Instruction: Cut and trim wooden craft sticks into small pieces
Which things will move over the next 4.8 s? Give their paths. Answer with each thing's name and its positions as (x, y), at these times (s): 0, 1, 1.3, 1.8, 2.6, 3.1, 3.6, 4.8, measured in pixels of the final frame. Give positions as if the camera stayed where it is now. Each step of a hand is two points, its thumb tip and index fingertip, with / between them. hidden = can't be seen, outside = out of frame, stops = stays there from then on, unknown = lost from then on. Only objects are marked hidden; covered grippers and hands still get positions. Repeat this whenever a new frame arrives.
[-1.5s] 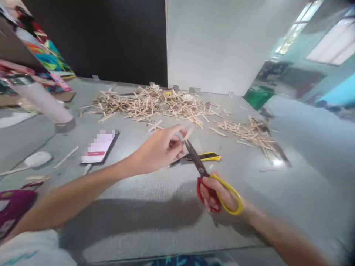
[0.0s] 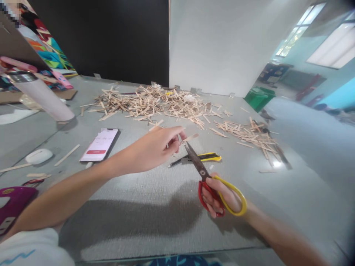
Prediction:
scissors with red and yellow handles: (207, 179) (201, 189) (200, 189) (200, 189) (202, 184) (201, 182) (203, 180) (204, 180)
wooden craft stick: (187, 139) (174, 157) (174, 162) (174, 161) (175, 162) (174, 154) stops
left hand: (182, 142)/(185, 144) (175, 163)/(171, 148) (176, 164)/(175, 153) (176, 165)/(175, 154) (176, 167)/(177, 153) (173, 164)/(172, 150) (172, 160)/(172, 154) (172, 161)/(169, 154)
right hand: (202, 178)/(211, 203) (190, 187)/(208, 210) (191, 187)/(209, 212) (192, 188)/(209, 210) (194, 186)/(214, 209) (195, 180)/(211, 204) (199, 185)/(209, 189) unknown

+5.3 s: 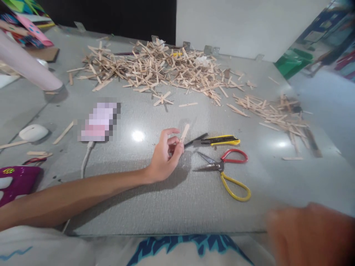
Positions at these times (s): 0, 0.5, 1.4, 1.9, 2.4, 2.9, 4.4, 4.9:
scissors with red and yellow handles: (222, 168) (222, 168) (222, 168) (223, 168) (225, 169) (226, 157) (244, 174) (247, 178)
wooden craft stick: (184, 134) (186, 134) (184, 134) (185, 134) (196, 144) (199, 105) (214, 121) (215, 126)
yellow and black utility knife: (221, 140) (221, 140) (222, 134) (229, 135) stops
left hand: (183, 143)/(180, 135) (186, 145)/(187, 135) (188, 146)/(185, 135) (187, 145)/(182, 142) (192, 145)/(192, 146) (190, 95)/(184, 98) (232, 98)/(223, 117) (235, 106)/(221, 127)

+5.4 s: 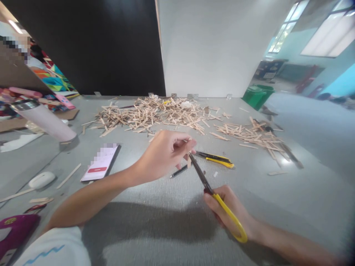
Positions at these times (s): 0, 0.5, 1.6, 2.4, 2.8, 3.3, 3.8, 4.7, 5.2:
scissors with red and yellow handles: (213, 194) (217, 201) (215, 194) (216, 186) (216, 191) (215, 192) (215, 192) (215, 190) (213, 189)
wooden craft stick: (189, 156) (191, 155) (187, 156) (190, 143) (189, 144) (193, 147) (193, 149) (188, 150) (191, 147)
left hand: (198, 142)/(194, 156) (201, 147)/(194, 162) (194, 150)/(190, 164) (195, 157)/(197, 149) (193, 159)/(204, 140) (195, 163)/(208, 135) (191, 164)/(208, 135) (185, 161)/(207, 139) (188, 162)/(208, 135)
right hand: (200, 194)/(218, 216) (198, 201)/(221, 219) (200, 200)/(231, 234) (209, 190)/(214, 219) (209, 197)/(210, 213) (209, 196)/(211, 218) (206, 192)/(217, 223) (204, 198)/(228, 227) (207, 197)/(218, 221)

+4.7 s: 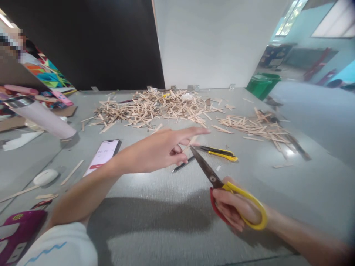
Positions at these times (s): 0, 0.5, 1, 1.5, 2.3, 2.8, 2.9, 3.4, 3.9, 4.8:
scissors with red and yellow handles: (219, 185) (218, 186) (219, 185) (214, 181) (203, 177) (205, 177) (205, 177) (203, 175) (207, 166) (200, 182)
wooden craft stick: (190, 144) (192, 141) (194, 141) (193, 137) (179, 161) (177, 160) (178, 160) (168, 167) (169, 131) (175, 147)
left hand: (186, 155)/(210, 131) (190, 157)/(211, 127) (193, 156)/(211, 127) (194, 153)/(206, 117) (160, 161)/(159, 158) (166, 169)/(171, 164) (166, 170)/(173, 165) (158, 169)/(160, 171) (163, 125)/(162, 127) (184, 128)/(189, 133)
right hand: (207, 192)/(232, 221) (210, 192)/(221, 215) (208, 190)/(226, 217) (204, 186)/(221, 211) (200, 180)/(210, 191) (205, 180)/(211, 186) (205, 180)/(211, 187) (203, 179)/(209, 186) (192, 171)/(213, 181) (190, 187)/(210, 194)

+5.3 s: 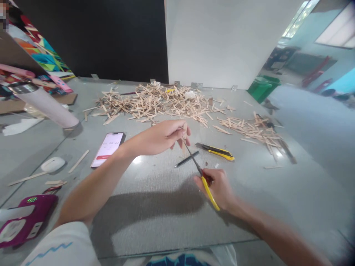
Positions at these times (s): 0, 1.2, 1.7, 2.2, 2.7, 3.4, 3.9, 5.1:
wooden craft stick: (184, 143) (189, 137) (187, 139) (189, 140) (189, 140) (189, 141) (182, 144) (188, 140)
left hand: (188, 130)/(188, 139) (188, 152)/(205, 135) (186, 149)/(204, 130) (189, 151)/(205, 127) (188, 150)/(207, 129) (187, 148)/(206, 130) (177, 147)/(200, 144) (193, 151)/(205, 133)
right hand: (194, 177)/(209, 186) (195, 182)/(205, 193) (196, 178)/(203, 197) (194, 180)/(207, 200) (193, 180)/(203, 197) (193, 179)/(208, 206) (193, 183)/(209, 208) (197, 182)/(205, 205)

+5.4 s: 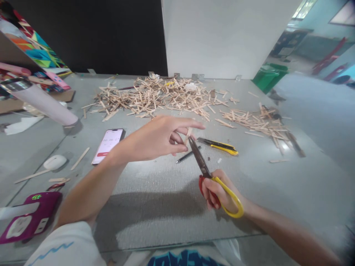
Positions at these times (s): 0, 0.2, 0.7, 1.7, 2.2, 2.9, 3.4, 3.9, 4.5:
wooden craft stick: (188, 135) (186, 137) (187, 136) (187, 137) (186, 137) (184, 138) (185, 139) (183, 140) (183, 142)
left hand: (190, 147)/(206, 129) (189, 149)/(204, 131) (187, 149)/(204, 128) (188, 146)/(203, 135) (179, 144)/(199, 132) (181, 149)/(200, 132) (183, 147)/(202, 131) (176, 141)/(200, 134) (190, 136)/(204, 130)

